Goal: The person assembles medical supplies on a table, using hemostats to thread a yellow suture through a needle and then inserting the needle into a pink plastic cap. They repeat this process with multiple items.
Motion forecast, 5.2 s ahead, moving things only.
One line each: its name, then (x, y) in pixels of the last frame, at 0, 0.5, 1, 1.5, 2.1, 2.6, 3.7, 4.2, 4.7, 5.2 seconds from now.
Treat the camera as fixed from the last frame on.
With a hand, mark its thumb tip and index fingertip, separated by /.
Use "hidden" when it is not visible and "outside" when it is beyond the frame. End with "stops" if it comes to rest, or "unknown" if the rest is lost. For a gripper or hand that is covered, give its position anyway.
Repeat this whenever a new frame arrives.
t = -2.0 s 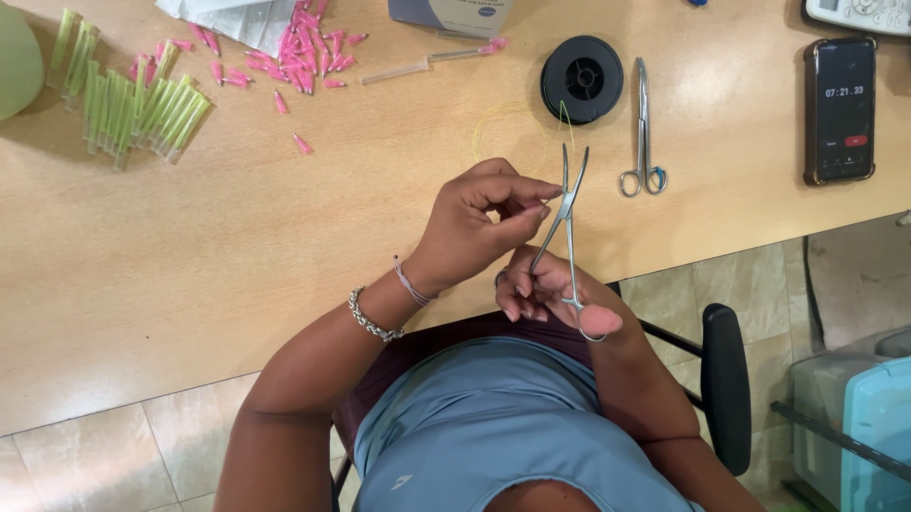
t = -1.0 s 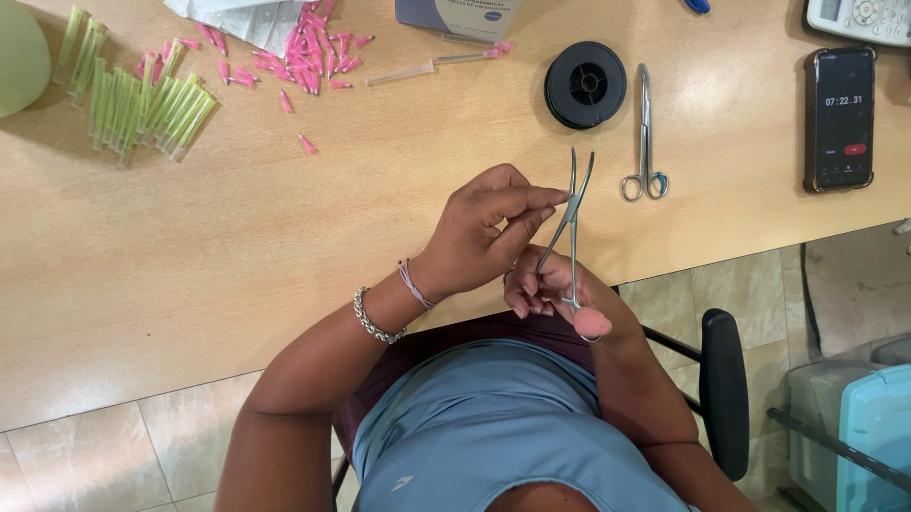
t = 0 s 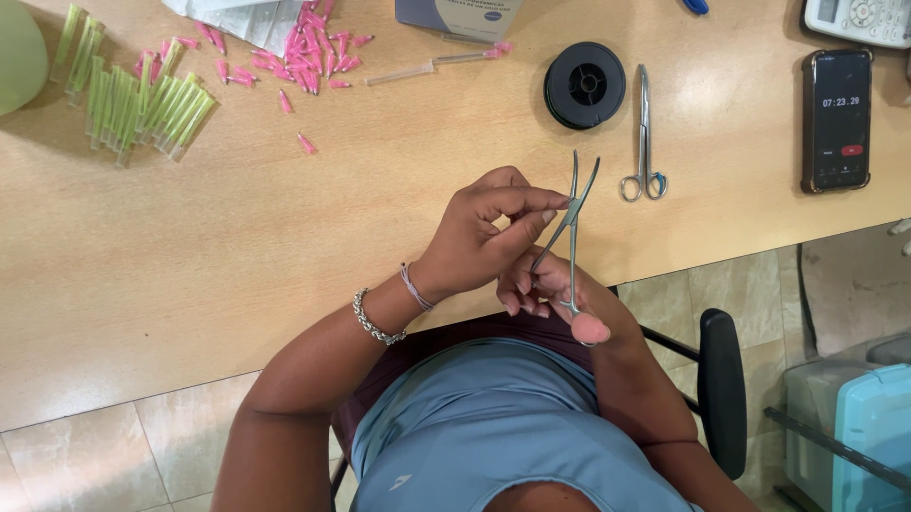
steel hemostat forceps: (572, 215) (567, 209) (570, 210) (565, 210) (571, 217) (599, 254) (732, 168) (577, 220) (568, 214) (566, 215)
needle with yellow suture thread: (571, 201) (562, 192) (567, 194) (562, 191) (547, 179) (541, 175) (554, 208) (559, 190) stops
left hand: (545, 211)/(562, 197) (538, 207)/(558, 193) (539, 207)/(561, 194) (534, 204)/(559, 193) (536, 191)/(548, 181) (534, 189)/(542, 176) (545, 218)/(556, 205) (546, 204)/(553, 186) (540, 210)/(559, 197) (540, 206)/(549, 211)
right hand: (612, 344)/(521, 291) (592, 329)/(528, 294) (596, 332)/(530, 293) (584, 325)/(536, 294) (594, 340)/(520, 289) (526, 326)/(548, 301) (577, 188)/(627, 188) (610, 326)/(529, 296) (611, 331)/(528, 299) (586, 321)/(531, 301)

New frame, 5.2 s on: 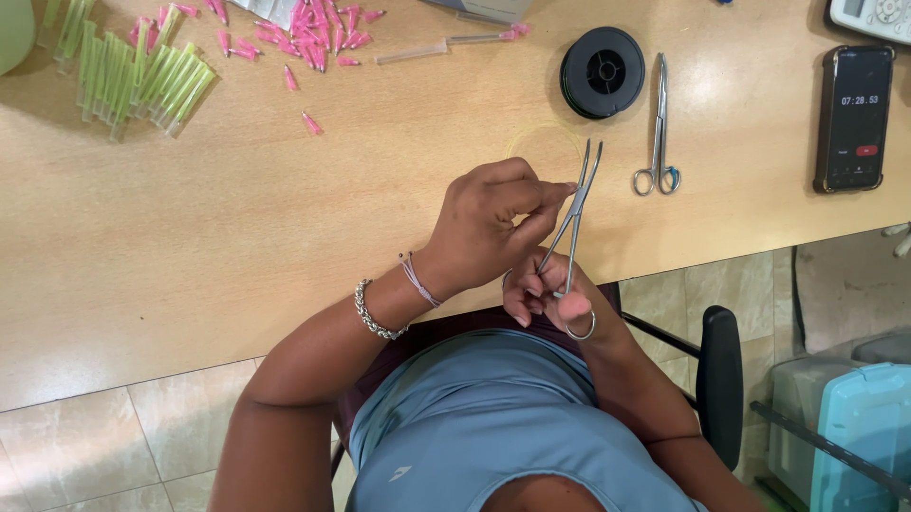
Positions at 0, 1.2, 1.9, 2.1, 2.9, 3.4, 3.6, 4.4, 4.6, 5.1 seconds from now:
steel hemostat forceps: (578, 206) (732, 187) (752, 150) (750, 148) (575, 199) stops
needle with yellow suture thread: (575, 186) (554, 170) (564, 191) (562, 181) (573, 181) (568, 177) stops
left hand: (555, 196)/(564, 201) (549, 184)/(555, 168) (554, 205)/(562, 189) (553, 198)/(559, 180) (554, 196)/(564, 182) (545, 191)/(563, 179) (545, 189)/(562, 183) (547, 188)/(557, 189) stops
right hand: (596, 315)/(537, 292) (588, 191)/(631, 200) (582, 166)/(638, 172) (596, 171)/(637, 171) (612, 325)/(521, 285) (601, 314)/(530, 284) (598, 310)/(531, 283) (594, 330)/(518, 281) (592, 325)/(523, 282) (587, 317)/(527, 284)

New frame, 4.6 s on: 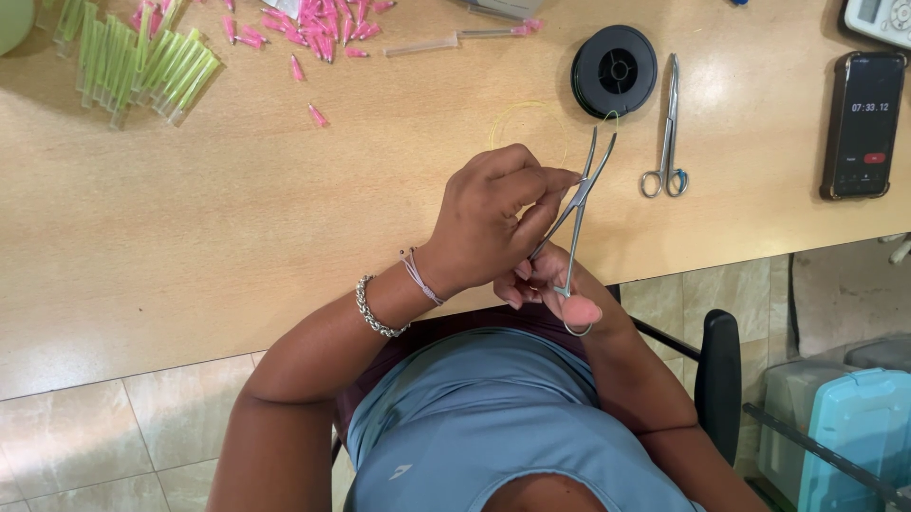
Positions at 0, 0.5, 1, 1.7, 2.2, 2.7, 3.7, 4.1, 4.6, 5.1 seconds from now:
right hand: (600, 325)/(530, 280) (595, 317)/(534, 281) (566, 299)/(533, 283) (597, 325)/(524, 276) (598, 321)/(527, 280) (608, 331)/(525, 282) (597, 321)/(540, 280) (578, 301)/(540, 280) (594, 309)/(541, 280) (595, 314)/(535, 280)

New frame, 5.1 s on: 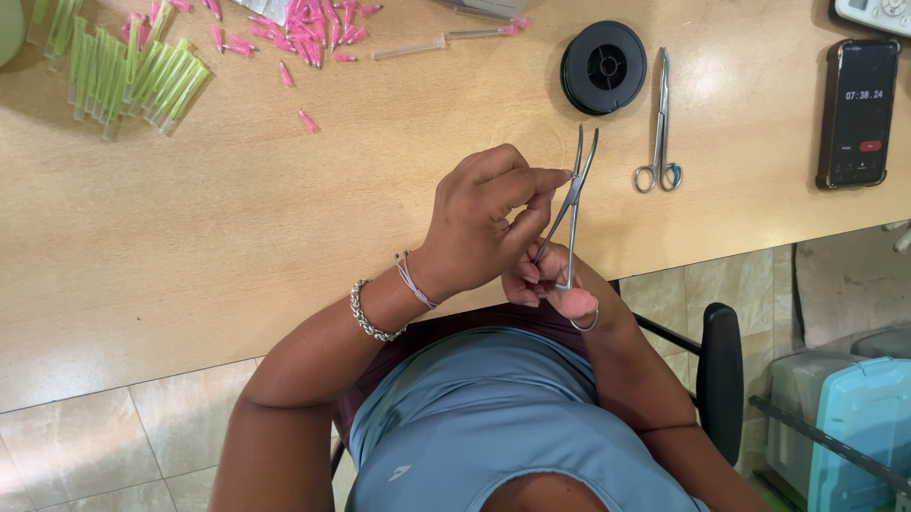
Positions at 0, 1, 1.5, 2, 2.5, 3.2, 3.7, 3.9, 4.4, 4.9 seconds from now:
steel hemostat forceps: (574, 192) (576, 196) (580, 201) (576, 198) (575, 203) (568, 205) (710, 145) (693, 136) stops
needle with yellow suture thread: (572, 174) (575, 176) (577, 185) (574, 181) (574, 186) (549, 171) (552, 157) (548, 157) (547, 164) (548, 166)
left hand: (546, 190)/(563, 183) (549, 190)/(566, 186) (552, 194)/(565, 187) (546, 191)/(555, 189) (550, 194)/(559, 192) (540, 171)/(553, 158) (545, 161)/(548, 155) (544, 166)/(543, 160) (544, 170)/(548, 165) (544, 173)/(550, 165)
right hand: (590, 311)/(530, 278) (594, 327)/(525, 280) (594, 339)/(511, 272) (594, 331)/(525, 276) (588, 339)/(511, 273) (543, 325)/(514, 268) (565, 148)/(611, 150) (562, 143)/(607, 143) (564, 142)/(612, 138) (562, 144)/(606, 144)

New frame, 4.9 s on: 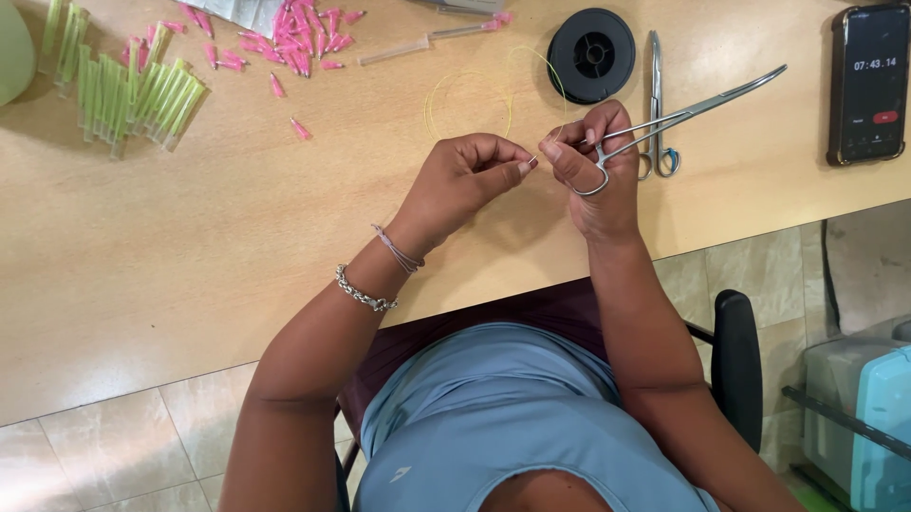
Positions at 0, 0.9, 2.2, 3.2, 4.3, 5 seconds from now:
steel hemostat forceps: (672, 121) (675, 116) (668, 121) (739, 92) stops
steel surgical scissors: (655, 105) (655, 105) (655, 105) (656, 109) (611, 181) (650, 140)
needle with yellow suture thread: (532, 162) (538, 167) (539, 169) (506, 140) (588, 88) (561, 87)
left hand: (526, 169)/(532, 162) (527, 176)/(535, 170) (534, 177)/(536, 181) (502, 124)/(493, 120) (586, 82)/(584, 86) (575, 84)/(573, 85)
right hand: (547, 139)/(592, 136) (552, 141)/(595, 134) (548, 156)/(585, 144) (645, 166)/(661, 141) (574, 245)/(571, 212) (621, 197)/(642, 177)

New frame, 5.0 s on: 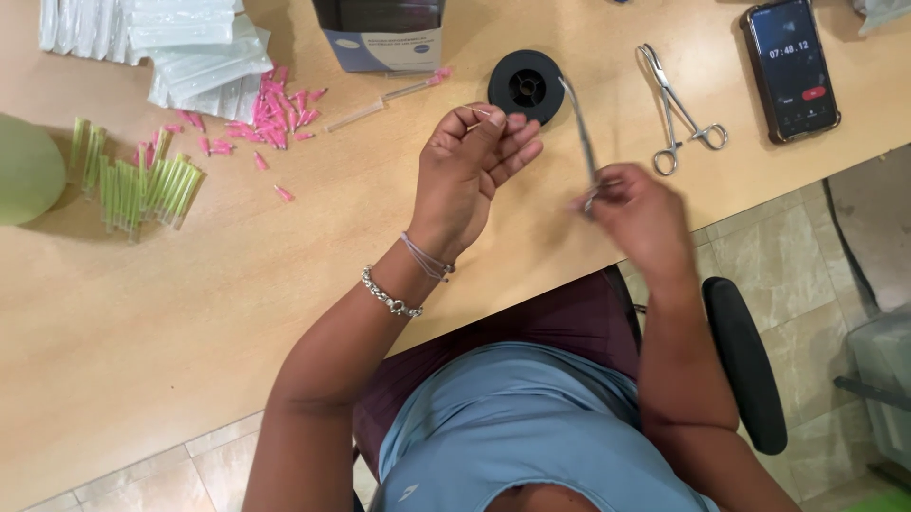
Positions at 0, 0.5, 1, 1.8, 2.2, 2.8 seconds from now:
steel surgical scissors: (587, 149) (586, 105) (562, 113) stops
needle with yellow suture thread: (487, 118) (445, 175) (428, 159) stops
left hand: (497, 114)/(497, 115) (443, 169)/(450, 158) (424, 163)/(432, 154) (425, 163)/(435, 154) stops
right hand: (575, 205)/(592, 183) (583, 133)/(594, 120) (423, 133)/(420, 138) (426, 125)/(433, 133) (428, 121)/(432, 126) (431, 120)/(423, 140)

